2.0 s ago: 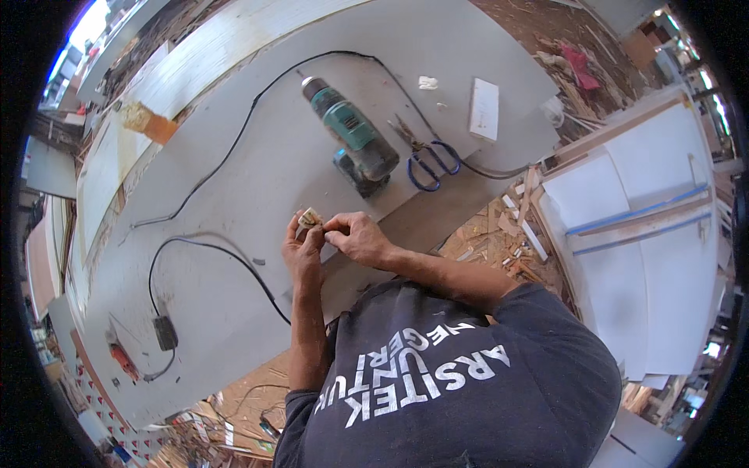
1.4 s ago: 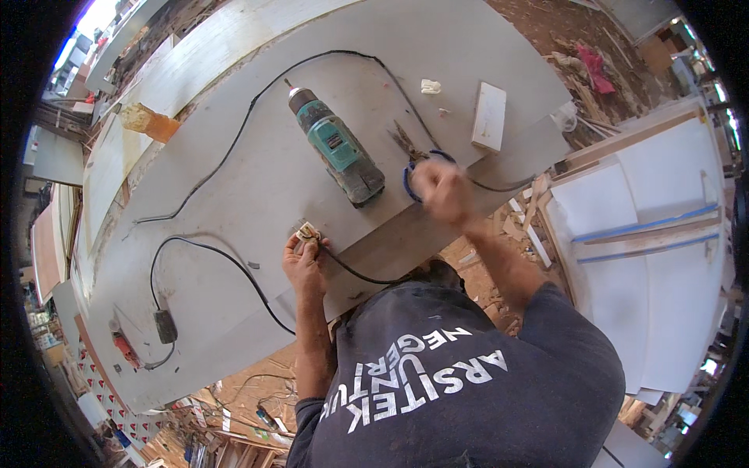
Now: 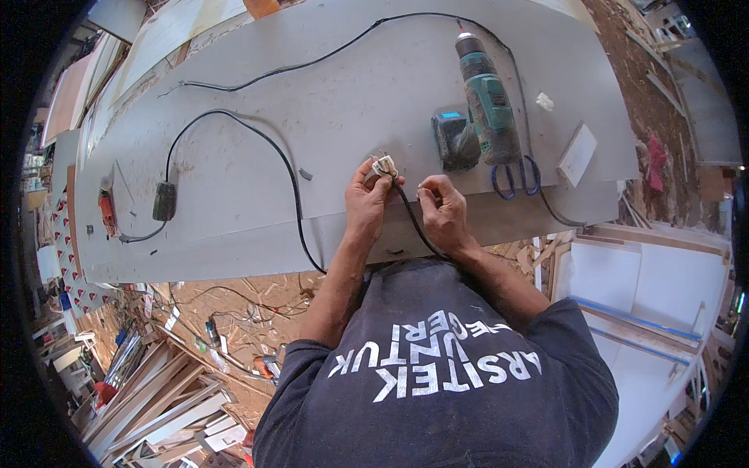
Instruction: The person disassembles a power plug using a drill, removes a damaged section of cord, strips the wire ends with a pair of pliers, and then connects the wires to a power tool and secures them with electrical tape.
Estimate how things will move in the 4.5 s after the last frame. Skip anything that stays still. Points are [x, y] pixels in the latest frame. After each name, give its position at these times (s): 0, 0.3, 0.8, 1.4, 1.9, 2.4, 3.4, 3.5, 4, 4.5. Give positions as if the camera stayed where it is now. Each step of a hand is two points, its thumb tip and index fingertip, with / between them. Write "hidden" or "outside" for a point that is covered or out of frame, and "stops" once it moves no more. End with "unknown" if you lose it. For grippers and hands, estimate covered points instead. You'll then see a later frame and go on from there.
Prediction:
teal cordless drill: [487, 105] [487, 105] [487, 105] [487, 105] [487, 105] [487, 105] [487, 105] [487, 105] [506, 130] [460, 209]
white power plug on black cord: [384, 167] [384, 169] [388, 171] [389, 170] [392, 171] [400, 179] [393, 175] stops
left hand: [387, 174]/[380, 159] [390, 179]/[377, 158] [397, 183]/[377, 161] [400, 181]/[379, 157] [399, 184]/[381, 158] [406, 193]/[389, 165] [399, 188]/[383, 164] stops
right hand: [421, 191]/[422, 188] [404, 195]/[402, 189] [413, 185]/[410, 178] [406, 175]/[402, 171] [409, 179]/[403, 176] [420, 192]/[417, 188] [443, 179]/[452, 178] [463, 149]/[479, 136] [489, 161]/[489, 151] [465, 245]/[467, 224]

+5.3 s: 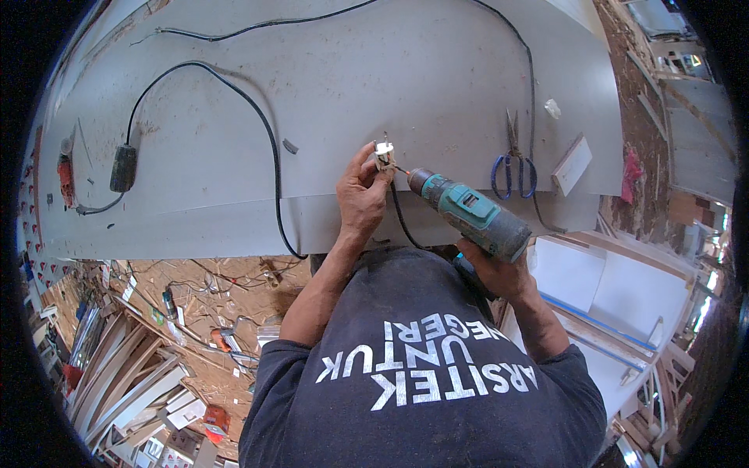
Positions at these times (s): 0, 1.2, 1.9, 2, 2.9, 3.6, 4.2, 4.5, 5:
teal cordless drill: [472, 214] [466, 222] [463, 219] [463, 220] [452, 219] [437, 219] [467, 214] [520, 113] [500, 98]
left hand: [389, 170]/[375, 144] [388, 172]/[378, 145] [392, 171]/[381, 144] [392, 171]/[381, 145] [392, 172]/[382, 144] [392, 170]/[383, 142] [394, 168]/[382, 144] [385, 154]/[374, 142] [390, 152]/[380, 130]
right hand: [461, 245]/[465, 224] [459, 252]/[464, 222] [456, 251]/[459, 231] [456, 252]/[458, 231] [455, 251]/[459, 213] [454, 251]/[451, 207] [467, 234]/[472, 202] [480, 128]/[487, 119] [458, 138]/[485, 123]

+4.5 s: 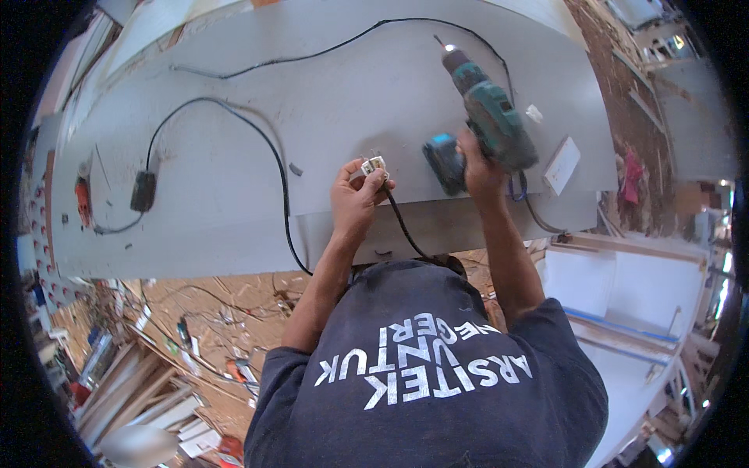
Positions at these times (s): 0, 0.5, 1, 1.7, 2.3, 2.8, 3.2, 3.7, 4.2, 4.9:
teal cordless drill: [489, 115] [470, 104] stops
white power plug on black cord: [374, 167] [376, 164] [384, 154] [379, 161] [405, 176] [419, 190] [427, 193] [395, 191] [384, 192] [380, 179]
white plastic plug cover: [534, 113] [534, 113] [534, 113] [537, 122] [421, 197] [422, 196] [430, 197] [399, 192] [388, 193] [384, 180]
left hand: [380, 171]/[371, 163] [384, 168]/[374, 151] [386, 160]/[384, 148] [371, 165]/[375, 150] [392, 177]/[400, 163] [401, 193]/[411, 180] [417, 207]/[422, 186] [404, 211]/[393, 181] [396, 215]/[385, 183] [396, 196]/[389, 165]
right hand: [461, 138]/[467, 129] [442, 149]/[466, 133] [458, 186]/[455, 180] [538, 129]/[539, 112] [425, 208]/[433, 190] [424, 213]/[439, 189] [431, 214]/[446, 189] [408, 206]/[401, 189] [405, 207]/[393, 198] [393, 191]/[384, 184]

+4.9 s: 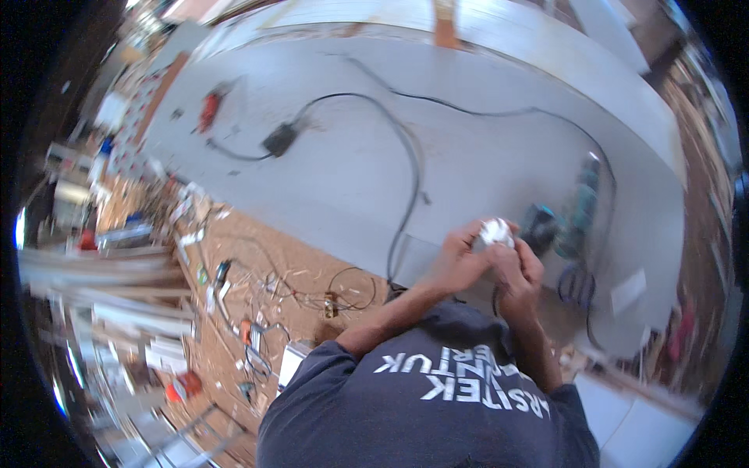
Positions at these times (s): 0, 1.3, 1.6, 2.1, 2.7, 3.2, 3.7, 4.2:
white power plug on black cord: [496, 234] [461, 214] [462, 221] [482, 214] [485, 210] [487, 208] [487, 207] [480, 204]
white plastic plug cover: [499, 235] [469, 218] [468, 224] [488, 217] [489, 210] [491, 210] [491, 209] [484, 206]
left hand: [504, 251]/[506, 227] [452, 209]/[464, 207] [451, 211]/[467, 213] [477, 212]/[486, 208] [478, 206]/[489, 205] [480, 205]/[492, 204] [480, 204]/[492, 204] [473, 200]/[484, 201]
right hand: [502, 247]/[495, 239] [618, 224]/[616, 220] [606, 200]/[610, 202] [622, 185]/[619, 179] [586, 134]/[584, 139] [592, 140]/[588, 143] [594, 142]/[586, 143] [561, 234]/[583, 215]

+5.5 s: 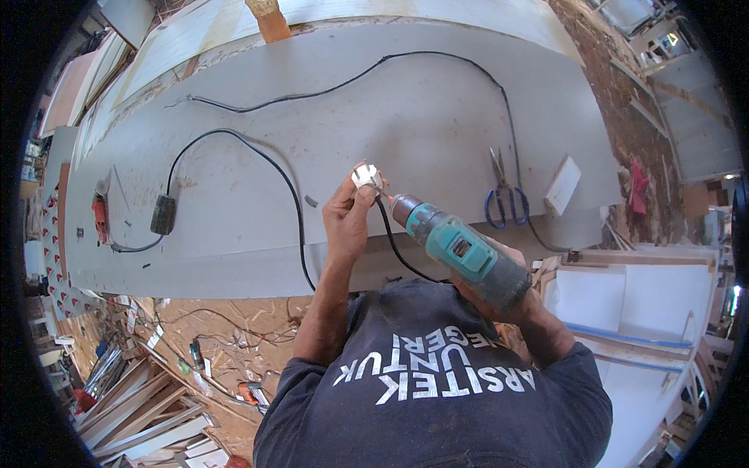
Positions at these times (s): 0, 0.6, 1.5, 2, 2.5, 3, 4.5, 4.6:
teal cordless drill: [461, 249] [467, 243] [456, 229] [463, 224] [473, 226] [481, 231] [463, 230] [463, 231]
white power plug on black cord: [366, 178] [368, 178] [339, 199] [347, 186] [346, 187] [361, 188] [369, 170] [369, 170]
white plastic plug cover: [369, 179] [372, 180] [341, 202] [348, 188] [347, 190] [362, 190] [372, 173] [373, 173]
left hand: [366, 187]/[366, 168] [359, 177]/[375, 173] [330, 196]/[343, 195] [375, 192]/[369, 185] [373, 192]/[382, 193] [387, 197]/[391, 206] [362, 175]/[375, 167] [363, 175]/[376, 168]
right hand: [456, 282]/[458, 242] [460, 279]/[463, 245] [452, 260]/[451, 240] [457, 262]/[461, 243] [467, 264]/[468, 241] [475, 270]/[476, 248] [456, 262]/[459, 222] [457, 261]/[460, 223]

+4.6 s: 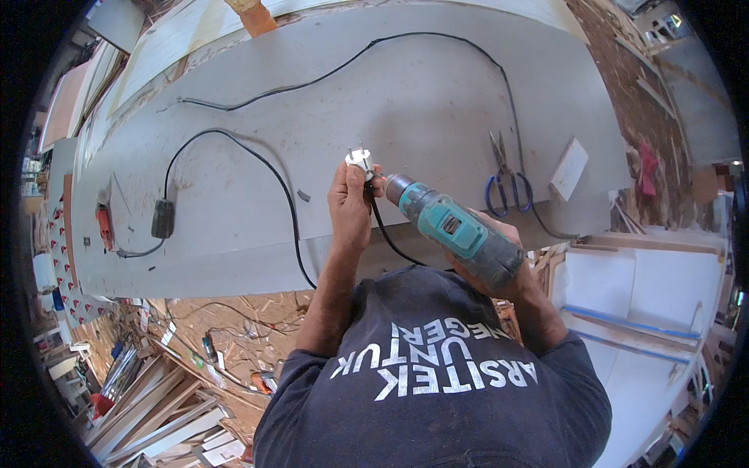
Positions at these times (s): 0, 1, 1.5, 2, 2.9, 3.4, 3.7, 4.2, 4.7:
teal cordless drill: [452, 229] [457, 231] [456, 232] [459, 228] [469, 201] [460, 217] [449, 241] [445, 246] [480, 226]
left hand: [352, 167]/[366, 158] [361, 168]/[379, 166] [363, 165]/[378, 160] [363, 166]/[382, 165] [355, 150]/[369, 154] [370, 129]/[393, 134] [364, 131]/[387, 143] [372, 136]/[392, 152] [363, 132]/[396, 146]
right hand: [451, 256]/[454, 216] [453, 259]/[455, 222] [454, 260]/[456, 218] [454, 259]/[456, 226] [457, 231]/[457, 209] [447, 239]/[455, 206] [446, 247]/[455, 211] [450, 247]/[453, 212] [455, 252]/[462, 231]

